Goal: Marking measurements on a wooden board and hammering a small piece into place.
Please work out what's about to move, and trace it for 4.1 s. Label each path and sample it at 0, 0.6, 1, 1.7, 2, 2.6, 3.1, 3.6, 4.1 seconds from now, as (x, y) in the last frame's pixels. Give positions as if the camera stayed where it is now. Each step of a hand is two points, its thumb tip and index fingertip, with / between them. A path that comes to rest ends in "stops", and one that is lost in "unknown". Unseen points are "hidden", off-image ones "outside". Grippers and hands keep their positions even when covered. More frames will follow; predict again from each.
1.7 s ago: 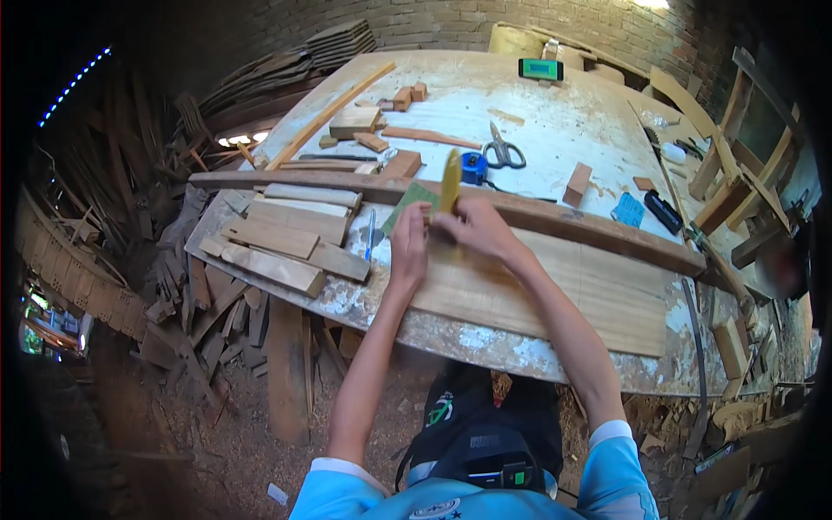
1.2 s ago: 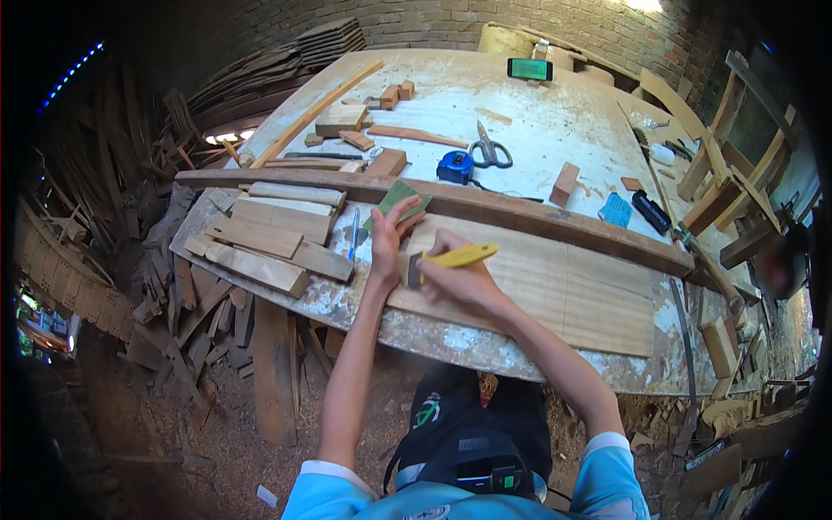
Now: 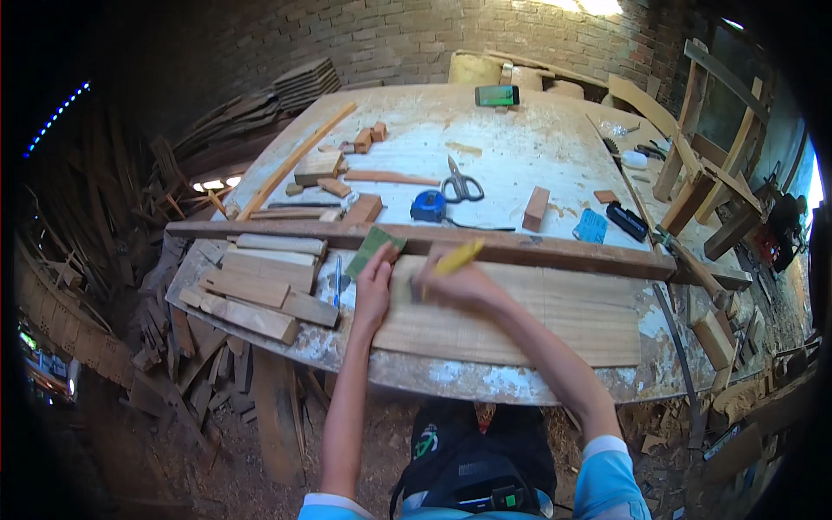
yellow-handled paintbrush: (443, 266) (430, 282) (462, 281) (652, 332) (603, 351) (534, 297) (586, 331) (656, 303) (625, 325)
left hand: (386, 263)/(390, 245) (409, 276)/(412, 271) (412, 277)/(415, 271) (411, 273)/(414, 268) (401, 271)/(403, 268) (401, 270)/(403, 266) (403, 271)/(405, 269) (407, 275)/(409, 269) (406, 279)/(408, 273)
right hand: (415, 285)/(423, 288) (421, 302)/(412, 295) (451, 293)/(461, 290) (649, 332)/(647, 341) (591, 354)/(589, 356) (516, 311)/(515, 316) (577, 337)/(579, 338) (640, 299)/(641, 304) (608, 332)/(610, 328)

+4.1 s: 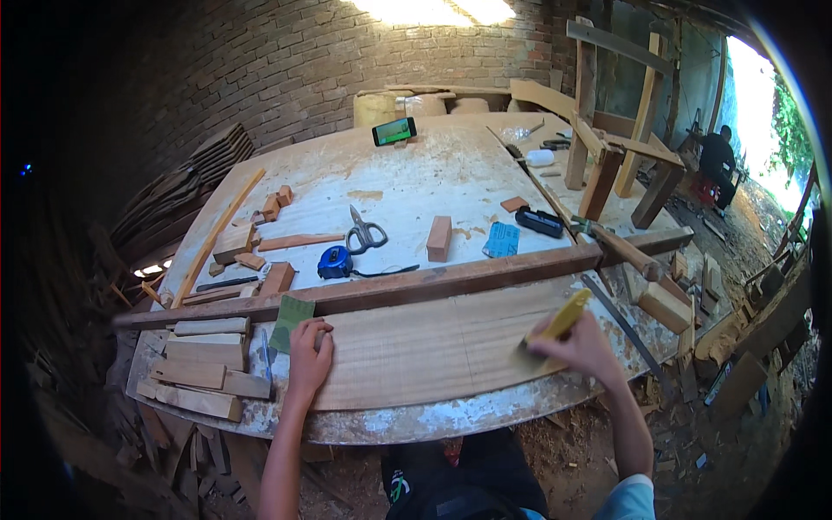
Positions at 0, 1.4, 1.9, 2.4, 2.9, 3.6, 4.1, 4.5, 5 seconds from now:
yellow-handled paintbrush: (554, 328) (567, 299) (534, 378) (541, 318) (536, 282) (519, 293) (402, 362) (334, 423) (335, 332)
left hand: (326, 337)/(327, 331) (329, 339)/(329, 332) (332, 336)/(331, 329) (330, 334)/(330, 327) (330, 336)/(329, 329) (329, 333)/(329, 327) (329, 339)/(328, 332) (324, 337)/(324, 331) (304, 320)/(314, 320)
right hand: (536, 341)/(539, 335) (564, 300)/(559, 294) (531, 370)/(535, 365) (525, 336)/(518, 318) (535, 296)/(524, 279) (501, 305)/(494, 299) (401, 374)/(390, 362) (336, 433)/(332, 417) (328, 318)/(334, 319)

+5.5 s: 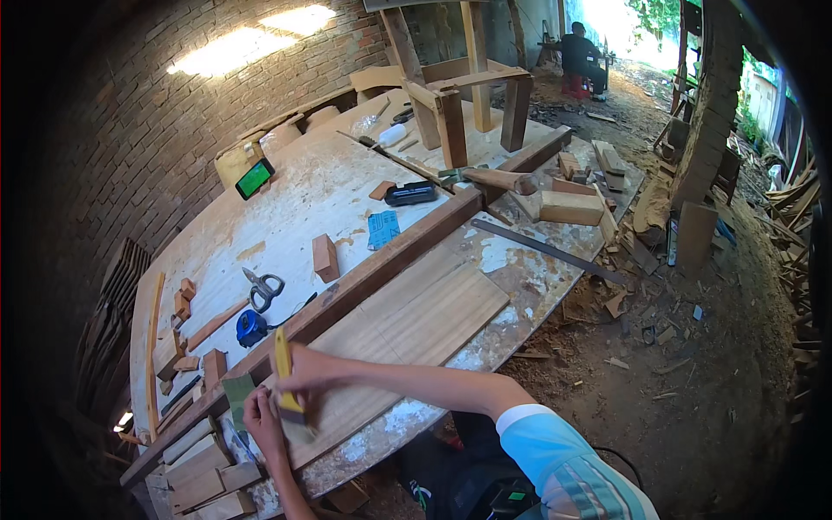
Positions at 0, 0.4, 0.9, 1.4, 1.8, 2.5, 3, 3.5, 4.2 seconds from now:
yellow-handled paintbrush: (287, 383) (289, 399) (289, 367) (297, 365) (298, 357) (307, 413) (308, 442) (301, 414) (296, 424)
left hand: (259, 394)/(266, 391) (246, 393)/(263, 389) (244, 395)/(267, 389) (247, 390)/(261, 381) (252, 394)/(263, 388) (269, 394)/(269, 387) (272, 396)/(271, 390) (273, 398)/(272, 394) (278, 392)/(275, 390)
right hand: (275, 386)/(280, 379) (275, 403)/(283, 395) (275, 366)/(286, 364) (289, 352)/(296, 352) (284, 352)/(296, 353) (293, 415)/(285, 404) (318, 431)/(313, 428) (318, 417)/(313, 413) (332, 429)/(329, 424)

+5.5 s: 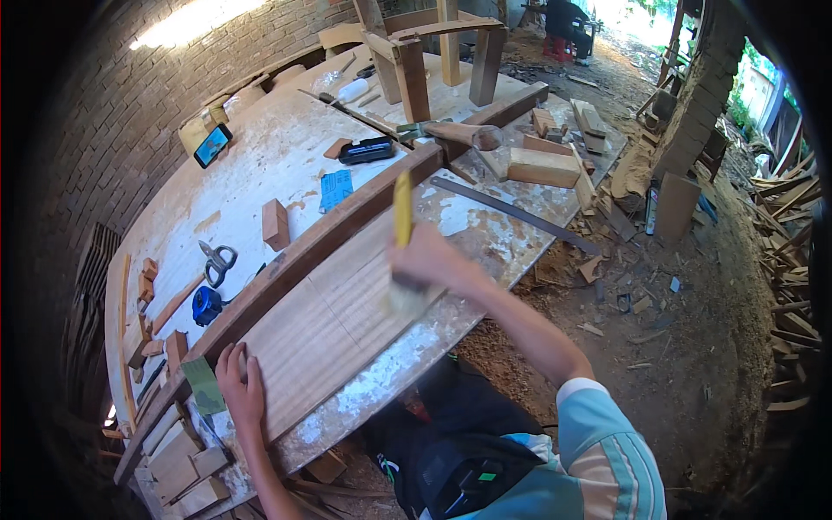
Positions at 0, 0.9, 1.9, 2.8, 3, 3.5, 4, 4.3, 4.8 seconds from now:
yellow-handled paintbrush: (404, 247) (384, 257) (372, 337) (322, 349) (344, 263) (316, 282) (300, 339) (296, 331) (293, 359)
left hand: (250, 360)/(242, 347) (251, 364)/(243, 351) (250, 362)/(241, 349) (250, 365)/(240, 352) (252, 365)/(243, 352) (251, 363)/(242, 351) (253, 364)/(244, 352) (271, 373)/(249, 347) (332, 382)/(320, 345)
right hand: (391, 249)/(392, 254) (375, 265)/(388, 269) (373, 342)/(372, 337) (326, 340)/(318, 333) (350, 263)/(347, 257) (314, 284)/(317, 277) (312, 338)/(311, 332) (307, 325)/(311, 317) (307, 334)/(303, 304)

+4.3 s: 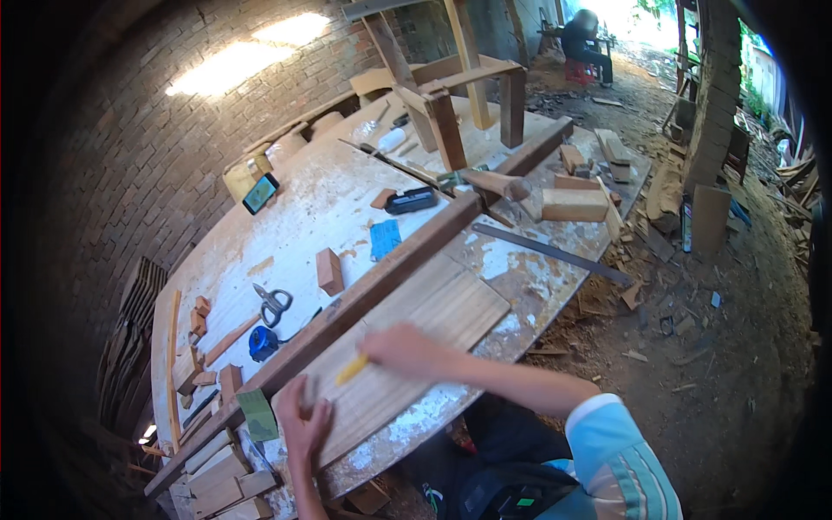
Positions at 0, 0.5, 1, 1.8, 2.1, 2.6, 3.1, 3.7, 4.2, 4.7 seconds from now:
yellow-handled paintbrush: (355, 367) (351, 393) (322, 348) (323, 405) (344, 402) (352, 400) (355, 430) (362, 486) (395, 434) (400, 428)
left hand: (327, 405)/(306, 380) (387, 414)/(377, 380) (338, 342)/(333, 333) (361, 399)/(368, 384) (363, 393)/(365, 375) (362, 383)/(364, 365) (363, 410)/(363, 387) (375, 455)/(380, 440) (398, 406)/(388, 385) (434, 442)/(425, 430)
right hand: (365, 362)/(369, 354) (366, 370)/(362, 343) (389, 311)/(396, 300) (398, 308)/(396, 299) (401, 304)/(398, 296) (404, 301)/(399, 292) (404, 303)/(399, 295) (400, 308)/(395, 299) (395, 308)/(394, 300) (390, 436)/(384, 427)

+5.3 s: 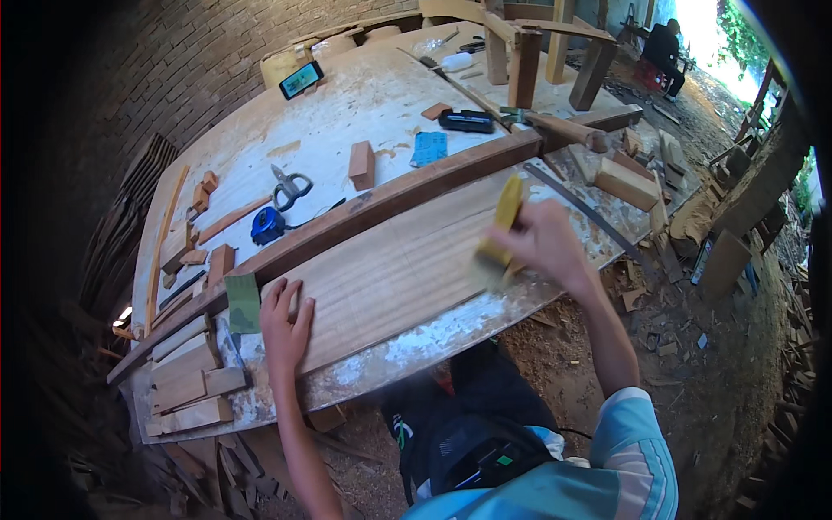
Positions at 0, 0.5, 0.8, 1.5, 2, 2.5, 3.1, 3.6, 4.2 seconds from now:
yellow-handled paintbrush: (501, 234) (541, 171) (500, 179) (519, 148) (328, 288) (402, 361) (530, 218) (457, 136) (429, 145)
blue tape measure: (268, 226) (268, 226) (268, 226) (268, 226) (268, 226) (268, 226) (268, 226) (268, 226) (276, 193)
left hand: (309, 299)/(300, 282) (319, 302)/(307, 285) (319, 297)/(308, 281) (274, 295)/(292, 296) (255, 295)/(282, 298) (289, 298)/(295, 299) (319, 317)/(310, 301) (295, 276)/(278, 258) (296, 210)/(266, 197)
right hand: (506, 219)/(511, 218) (511, 186)/(521, 189) (474, 188)/(484, 198) (502, 164)/(507, 161) (325, 299)/(326, 287) (390, 342)/(392, 340) (503, 176)/(512, 185) (475, 124)/(481, 115) (439, 130)/(447, 106)

